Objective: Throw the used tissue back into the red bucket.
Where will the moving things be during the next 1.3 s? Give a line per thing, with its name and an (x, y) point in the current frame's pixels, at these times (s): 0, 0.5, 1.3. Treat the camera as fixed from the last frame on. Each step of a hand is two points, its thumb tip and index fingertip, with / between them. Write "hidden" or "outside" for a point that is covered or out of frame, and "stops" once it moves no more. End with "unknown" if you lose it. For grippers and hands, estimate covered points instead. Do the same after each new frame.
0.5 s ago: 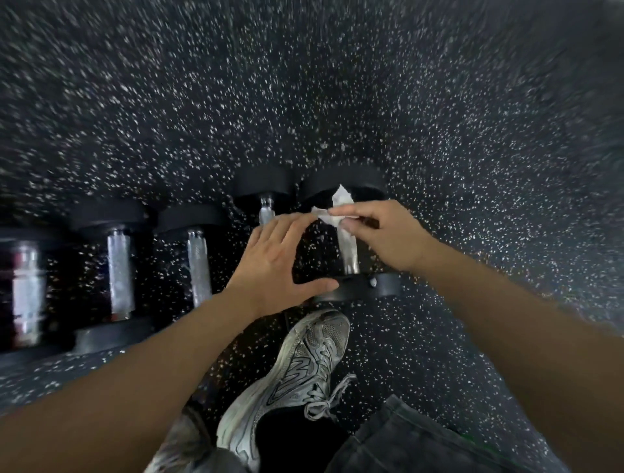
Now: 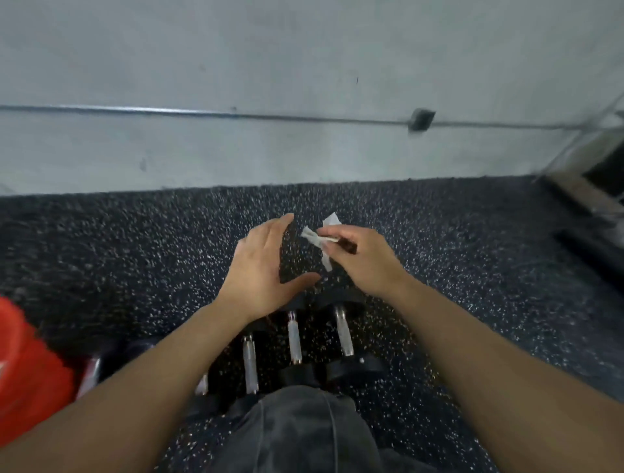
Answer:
white tissue: (325, 239) (263, 200) outside
left hand: (318, 274)/(288, 214) (200, 250)/(134, 114) outside
right hand: (323, 241)/(316, 230) (272, 216)/(241, 186) outside

